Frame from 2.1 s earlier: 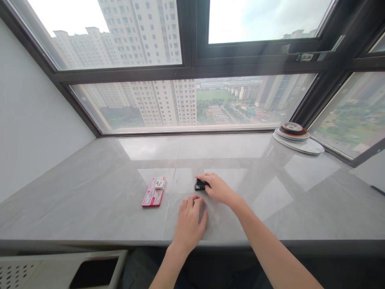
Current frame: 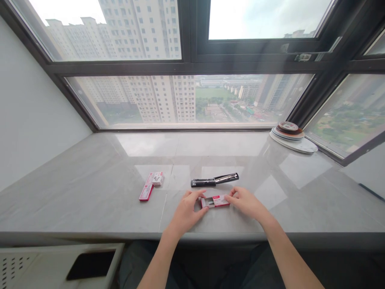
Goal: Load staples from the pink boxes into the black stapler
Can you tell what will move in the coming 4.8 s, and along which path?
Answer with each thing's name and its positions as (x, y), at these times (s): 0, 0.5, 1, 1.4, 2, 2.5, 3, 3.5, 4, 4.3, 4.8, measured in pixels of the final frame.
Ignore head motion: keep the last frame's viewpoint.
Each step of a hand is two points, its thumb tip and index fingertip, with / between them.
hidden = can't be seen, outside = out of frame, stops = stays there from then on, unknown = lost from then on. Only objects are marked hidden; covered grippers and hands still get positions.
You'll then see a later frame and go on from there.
black stapler: (215, 181) (215, 181) (215, 181) (215, 181) (215, 181) (220, 192) (219, 192) (220, 192) (206, 191) (206, 191) (225, 189)
pink staple box: (217, 201) (205, 203) (206, 202) (216, 201) (212, 205) (214, 208) (214, 208) (214, 208) (214, 208) (214, 208) (199, 205)
left hand: (206, 208)/(208, 192) (205, 209)/(208, 194) (205, 209)/(208, 193) (205, 205)/(203, 190) (196, 190)/(193, 182) (200, 200)/(201, 193) (200, 200)/(200, 193) (200, 200)/(201, 193) (200, 200)/(201, 193) (196, 199)/(200, 188) (200, 211)/(208, 196)
right hand: (225, 197)/(229, 200) (211, 200)/(210, 203) (212, 200)/(209, 203) (226, 200)/(222, 195) (213, 208)/(212, 208) (205, 192)/(204, 193) (210, 190)/(210, 195) (235, 190)/(233, 193) (205, 194)/(208, 190) (209, 192)/(208, 189) (226, 183)/(225, 180)

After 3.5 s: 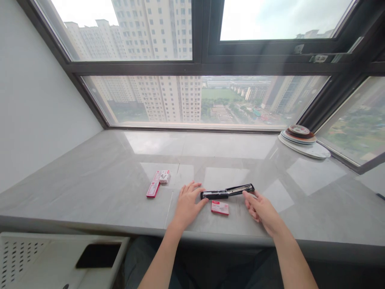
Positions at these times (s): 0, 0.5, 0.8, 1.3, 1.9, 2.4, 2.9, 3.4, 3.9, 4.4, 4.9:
black stapler: (227, 193) (213, 191) (213, 191) (232, 190) (217, 194) stops
pink staple box: (220, 208) (220, 208) (220, 208) (206, 204) (210, 204) stops
pink staple box: (152, 190) (152, 190) (152, 190) (152, 190) (152, 190) (170, 198) (209, 199) (211, 201) stops
pink staple box: (157, 177) (157, 177) (157, 177) (157, 177) (157, 177) (157, 177) (157, 177) (157, 177) (162, 192) (211, 196) (210, 197)
left hand: (206, 200)/(207, 193) (206, 200)/(207, 193) (203, 199)/(206, 188) (207, 211)/(215, 197) (203, 202)/(203, 187) (173, 204)/(170, 189) (207, 209)/(211, 194) (198, 191)/(200, 178) (166, 198)/(164, 186) (215, 207)/(216, 189) (218, 213)/(216, 189)
right hand: (242, 192)/(240, 195) (212, 194)/(215, 191) (216, 192)/(215, 189) (233, 184)/(231, 182) (218, 190)/(218, 186) (218, 191)/(219, 187) (218, 191)/(219, 187) (224, 190)/(221, 186) stops

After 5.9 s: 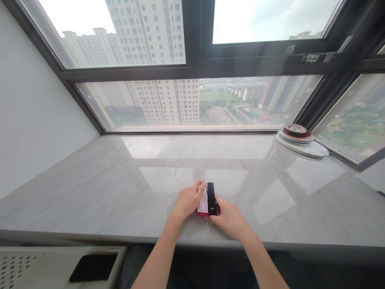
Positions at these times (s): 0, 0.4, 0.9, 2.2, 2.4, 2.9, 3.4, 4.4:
black stapler: (211, 198) (212, 198) (243, 193) (295, 193) stops
pink staple box: (203, 212) (204, 213) (239, 206) (286, 204) stops
pink staple box: (203, 208) (204, 209) (239, 203) (287, 201) stops
pink staple box: (203, 203) (204, 203) (238, 198) (289, 197) stops
small white patterned box: (203, 186) (203, 188) (231, 183) (276, 184) stops
left hand: (202, 185)/(205, 186) (200, 187)/(198, 182) (229, 182)/(223, 179) (203, 205)/(201, 190) stops
right hand: (209, 217)/(207, 199) (210, 217)/(207, 198) (242, 211)/(237, 201) (226, 205)/(225, 189) stops

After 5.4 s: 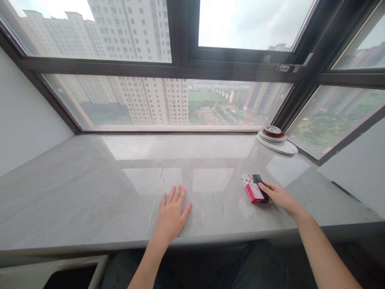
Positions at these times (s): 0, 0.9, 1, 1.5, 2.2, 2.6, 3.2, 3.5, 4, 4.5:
black stapler: (261, 188) (219, 190) (220, 190) (220, 190) (217, 198) (215, 198) (199, 192) (211, 195) stops
pink staple box: (252, 197) (193, 196) (185, 196) (185, 196) (187, 193) (192, 202) (198, 211) (198, 211) (199, 211) (193, 211)
pink staple box: (253, 194) (186, 193) (179, 188) (168, 181) stops
pink staple box: (256, 191) (184, 189) (176, 186) (160, 185) (156, 199) stops
small white patterned box: (247, 180) (187, 177) stops
left hand: (189, 205)/(187, 190) (188, 191)/(180, 180) (181, 188)/(172, 177) (164, 185)/(158, 176) (190, 193)/(186, 180) (196, 204)/(193, 196) (197, 219)/(199, 200) (193, 218)/(194, 207) stops
right hand: (259, 185)/(256, 186) (219, 185)/(217, 186) (220, 186)/(218, 187) (220, 187)/(219, 187) (218, 194)/(219, 190) (218, 197)/(211, 189) (195, 188)/(197, 188) (233, 186)/(227, 187) (205, 206)/(208, 215) (198, 199)/(198, 202)

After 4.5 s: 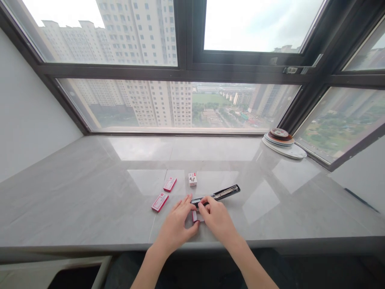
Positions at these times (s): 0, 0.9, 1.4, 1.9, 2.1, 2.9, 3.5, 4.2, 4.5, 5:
black stapler: (215, 197) (216, 199) (215, 200) (215, 200) (216, 200) (198, 199) (205, 198) (214, 200) (209, 198) (168, 198)
pink staple box: (198, 216) (194, 216) (205, 215) (203, 215) (205, 215) (205, 215) (167, 205) hidden hidden hidden
pink staple box: (170, 184) (170, 184) (170, 184) (170, 184) (170, 184) (170, 184) (170, 184) (184, 181) (187, 183) (155, 187)
small white patterned box: (192, 179) (192, 179) (192, 179) (192, 179) (192, 179) (192, 179) (192, 179) (192, 180) (194, 185) (161, 187)
left hand: (195, 223)/(198, 213) (195, 223)/(199, 202) (194, 222)/(195, 212) (195, 212)/(197, 218) (200, 213)/(202, 206) (209, 223)/(205, 213) (171, 204)/(166, 204) (199, 192)/(194, 177) (198, 196)/(199, 186) (162, 200)/(166, 190)
right hand: (203, 204)/(202, 207) (195, 201)/(193, 203) (213, 213)/(212, 216) (216, 211)/(219, 221) (231, 205)/(232, 203) (198, 201)/(200, 197) (205, 198)/(206, 195) (211, 194)/(213, 198) (209, 193)/(209, 192) (169, 194)/(171, 194)

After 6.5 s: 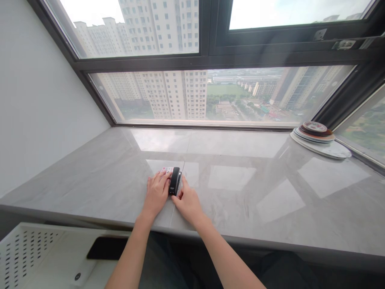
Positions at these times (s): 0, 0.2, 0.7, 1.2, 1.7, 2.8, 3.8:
left hand: (167, 181)/(171, 172) (165, 182)/(169, 173) (218, 204)/(217, 188) unknown
right hand: (176, 197)/(181, 177) (202, 196)/(206, 180) (228, 204)/(229, 188) stops

